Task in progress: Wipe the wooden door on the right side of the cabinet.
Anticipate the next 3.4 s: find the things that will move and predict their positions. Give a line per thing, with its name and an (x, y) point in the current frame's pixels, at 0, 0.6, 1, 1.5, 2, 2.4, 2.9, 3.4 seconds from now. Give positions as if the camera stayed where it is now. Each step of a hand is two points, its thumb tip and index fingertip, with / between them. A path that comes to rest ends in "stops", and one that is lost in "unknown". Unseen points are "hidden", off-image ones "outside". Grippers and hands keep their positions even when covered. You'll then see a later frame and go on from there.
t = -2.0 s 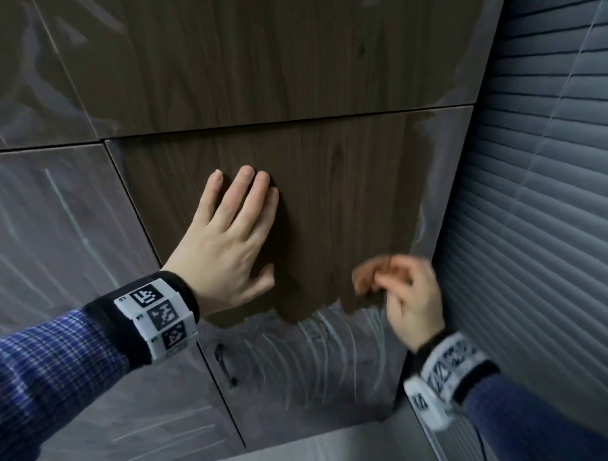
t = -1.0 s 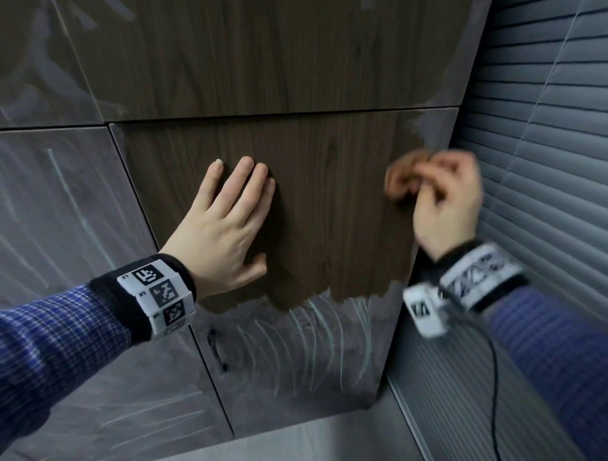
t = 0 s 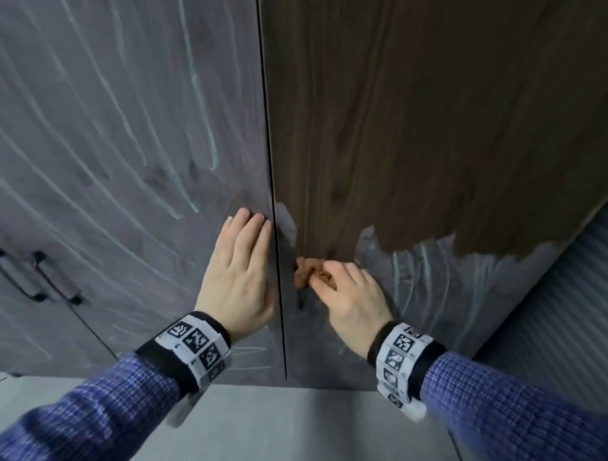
orange-brown cleaning cloth: (310, 273) (304, 220) (319, 340) (363, 297) (434, 233) (421, 293) (431, 348) (462, 330)
left hand: (265, 278)/(263, 227) (272, 286)/(257, 227) (305, 294)/(288, 231) (321, 307)/(317, 245) (316, 310)/(308, 252) (319, 310)/(307, 250) (322, 315)/(310, 253) (326, 313)/(307, 254)
right hand: (333, 289)/(314, 277) (337, 229)/(317, 215) (347, 357)/(329, 345) (374, 300)/(366, 299) (455, 246)/(437, 237) (427, 289)/(418, 288) (441, 341)/(428, 344) (484, 333)/(473, 322)

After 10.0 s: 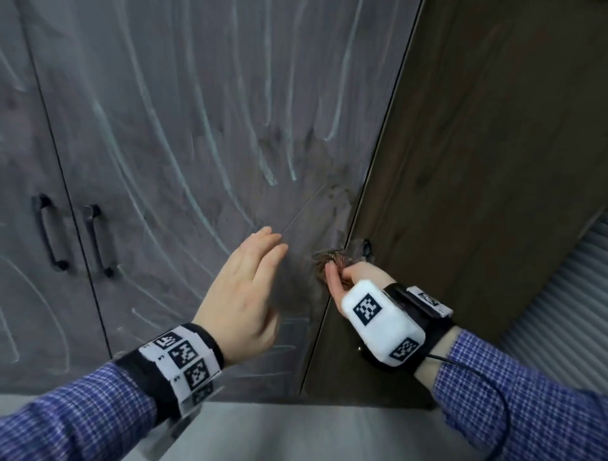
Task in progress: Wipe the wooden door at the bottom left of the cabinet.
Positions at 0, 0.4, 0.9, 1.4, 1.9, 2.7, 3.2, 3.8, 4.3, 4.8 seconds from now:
orange-brown cleaning cloth: (332, 263) (276, 320) (266, 237) (274, 172) (300, 76) (336, 153) (345, 161) (331, 191) (345, 203) (298, 52)
left hand: (266, 308)/(280, 250) (259, 300)/(277, 266) (279, 263)/(237, 218) (282, 167)/(278, 160) (293, 89)/(290, 76) (327, 219)/(334, 165) (327, 219)/(339, 168) (295, 242)/(321, 197) (304, 249)/(332, 205) (281, 138)/(281, 65)
right hand: (339, 277)/(341, 266) (277, 301)/(266, 296) (278, 192)/(250, 204) (305, 131)/(297, 137) (375, 199)/(385, 206) (381, 132)/(404, 80) (371, 139)/(400, 89) (373, 139)/(399, 90) (382, 130)/(396, 93) (378, 135)/(397, 94)

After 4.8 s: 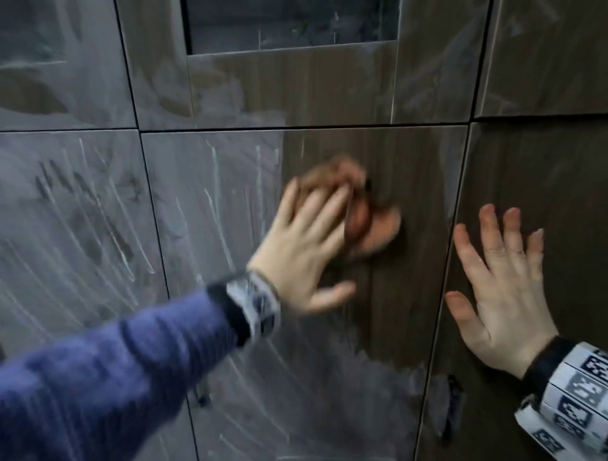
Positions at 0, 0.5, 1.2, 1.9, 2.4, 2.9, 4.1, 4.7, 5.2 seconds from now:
orange-brown cleaning cloth: (350, 207) (297, 146) (250, 270) (207, 294) (261, 351) (337, 388) (397, 374) (373, 382) (359, 378)
left hand: (342, 283)/(335, 218) (322, 218)/(299, 151) (287, 321)/(252, 277) (243, 337)/(214, 298) (271, 423)/(259, 369) (319, 456)/(321, 397) (376, 454)/(394, 385) outside/(336, 421) (198, 373)/(184, 360)
right hand: (441, 286)/(456, 230) (438, 287)/(456, 232) (437, 290)/(455, 241) (434, 290)/(455, 230) (311, 253)/(310, 191) (308, 255)/(304, 191) (392, 408)/(390, 443) (377, 389)/(373, 396) (379, 363)/(367, 387)

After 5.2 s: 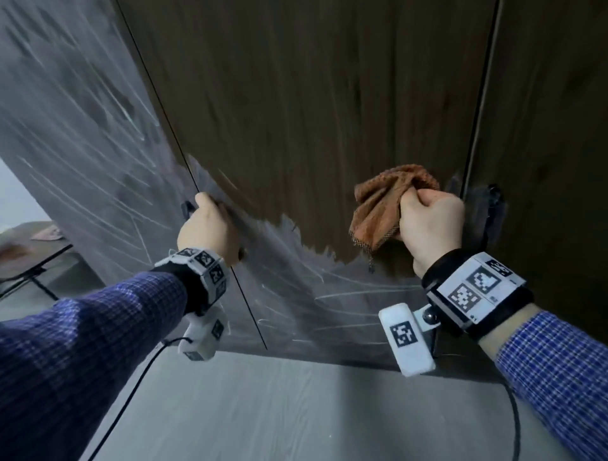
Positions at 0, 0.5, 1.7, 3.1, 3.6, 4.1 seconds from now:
orange-brown cleaning cloth: (385, 202) (372, 223) (419, 213) (372, 324) (396, 337) (414, 277)
left hand: (227, 224)/(212, 215) (221, 206)/(216, 217) stops
right hand: (407, 182)/(394, 210) (397, 206)/(377, 222) (455, 183)/(440, 191) (387, 302)/(380, 319) (409, 317)/(401, 331) (434, 258)/(419, 271)

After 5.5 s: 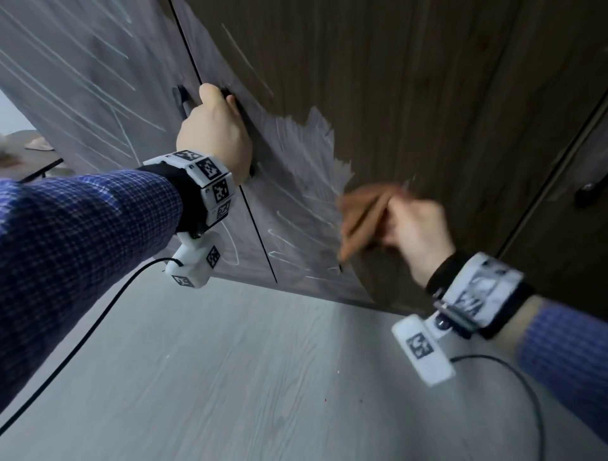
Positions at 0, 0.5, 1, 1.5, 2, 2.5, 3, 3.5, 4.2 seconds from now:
orange-brown cleaning cloth: (366, 219) (374, 285) (353, 293) (307, 245) (300, 210) (290, 253) (282, 278) (282, 286) (353, 293)
right hand: (389, 200)/(372, 212) (385, 268)/(367, 282) (354, 279)/(346, 297) (322, 241)/(308, 254) (316, 197)/(300, 212) (303, 240)/(294, 253) (289, 271)/(282, 287) (287, 278)/(279, 295) (354, 292)/(339, 303)

